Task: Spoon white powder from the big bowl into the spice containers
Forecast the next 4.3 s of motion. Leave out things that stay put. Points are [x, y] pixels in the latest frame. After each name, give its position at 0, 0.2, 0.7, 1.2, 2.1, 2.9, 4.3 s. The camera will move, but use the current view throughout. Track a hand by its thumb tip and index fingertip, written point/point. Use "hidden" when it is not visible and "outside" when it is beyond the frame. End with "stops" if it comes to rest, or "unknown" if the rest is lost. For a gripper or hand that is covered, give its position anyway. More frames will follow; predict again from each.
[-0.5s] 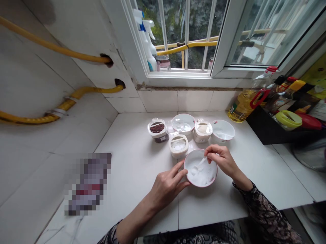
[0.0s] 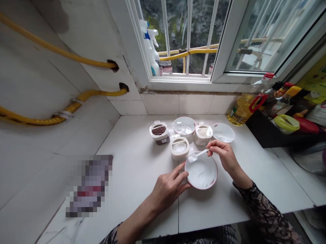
small white plastic spoon: [199, 155] [195, 141] [202, 157] [199, 162] [203, 165] [190, 144] [198, 168]
right hand: [210, 147]/[207, 149] [207, 140]/[204, 140] [212, 149]/[208, 153] [206, 159]/[201, 162] [207, 158]/[205, 162] [202, 147]/[196, 148] [207, 163]/[201, 166]

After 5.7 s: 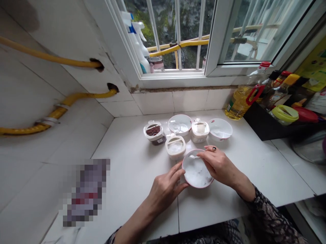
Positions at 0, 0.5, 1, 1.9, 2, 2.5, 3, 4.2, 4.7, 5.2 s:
small white plastic spoon: [196, 156] [192, 168] [195, 168] [201, 161] [199, 154] [187, 142] [203, 161] [194, 168] [197, 160] [183, 144]
right hand: [205, 157]/[194, 159] [203, 166]/[194, 170] [203, 161]/[198, 167] [211, 151]/[208, 154] [210, 146]/[207, 149] [199, 144]/[192, 144] [208, 151]/[205, 158] [201, 158]/[197, 164] [206, 149]/[203, 152] [196, 145]/[189, 146]

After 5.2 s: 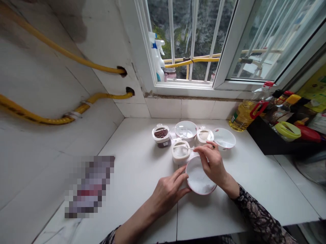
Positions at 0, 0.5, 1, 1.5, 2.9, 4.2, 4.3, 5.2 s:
small white plastic spoon: [190, 149] [202, 166] [201, 171] [197, 173] [200, 158] [202, 169] [202, 167] [201, 172]
right hand: [201, 151]/[194, 152] [210, 157]/[206, 162] [204, 165]/[201, 170] [203, 165]/[199, 170] [210, 154]/[207, 156] [209, 167]/[203, 171] [209, 165]/[203, 168] [208, 163]/[203, 167]

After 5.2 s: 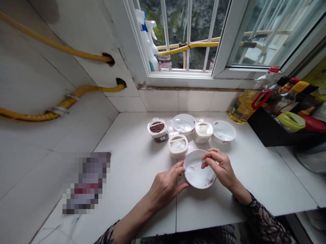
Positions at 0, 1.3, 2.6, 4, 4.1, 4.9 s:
small white plastic spoon: [200, 167] [193, 143] [197, 167] [189, 140] [189, 141] [199, 172]
right hand: [207, 158]/[202, 162] [207, 144]/[201, 144] [204, 158]/[200, 164] [202, 142]/[195, 144] [203, 142]/[197, 144] [205, 162]/[201, 169]

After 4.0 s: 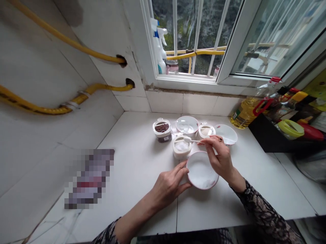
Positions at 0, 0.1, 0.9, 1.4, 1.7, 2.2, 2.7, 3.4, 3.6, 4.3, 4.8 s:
small white plastic spoon: [194, 141] [194, 141] [202, 173] [205, 166] [203, 157] [191, 144] [202, 166] [202, 168] [204, 163] [204, 162] [202, 160]
left hand: [192, 182]/[189, 172] [192, 182]/[189, 172] [191, 181]/[189, 173] [191, 182]/[189, 174] [191, 181]/[189, 173] [191, 181]/[190, 173] [192, 184]/[189, 173] [191, 182]/[189, 174] [191, 185]/[190, 174] [191, 188]/[190, 184] [187, 180]/[191, 172]
right hand: [207, 144]/[200, 145] [207, 143]/[202, 144] [208, 163]/[204, 169] [211, 154]/[209, 157] [211, 149]/[209, 151] [202, 149]/[192, 150] [209, 155]/[205, 161] [207, 157]/[205, 163] [211, 152]/[209, 155] stops

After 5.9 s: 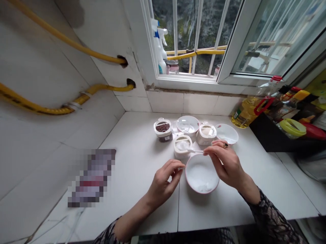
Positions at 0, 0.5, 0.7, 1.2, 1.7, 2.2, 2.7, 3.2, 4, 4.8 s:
small white plastic spoon: [196, 151] [194, 166] [193, 172] [196, 168] [199, 165] [200, 166] [206, 162] [208, 159] [194, 139] [188, 148]
left hand: [180, 169]/[185, 169] [177, 167]/[182, 167] [178, 168]/[183, 167] [182, 169]/[184, 166] [185, 171]/[186, 162] [186, 171]/[188, 162] [186, 181]/[191, 172] [191, 188]/[191, 175] stops
right hand: [213, 154]/[203, 154] [193, 181]/[192, 188] [200, 175]/[196, 182] [200, 174]/[195, 181] [205, 163]/[199, 167] [206, 159]/[203, 164] [214, 151]/[211, 153] [213, 150]/[212, 152] [204, 139]/[201, 138] [201, 148]/[193, 151]

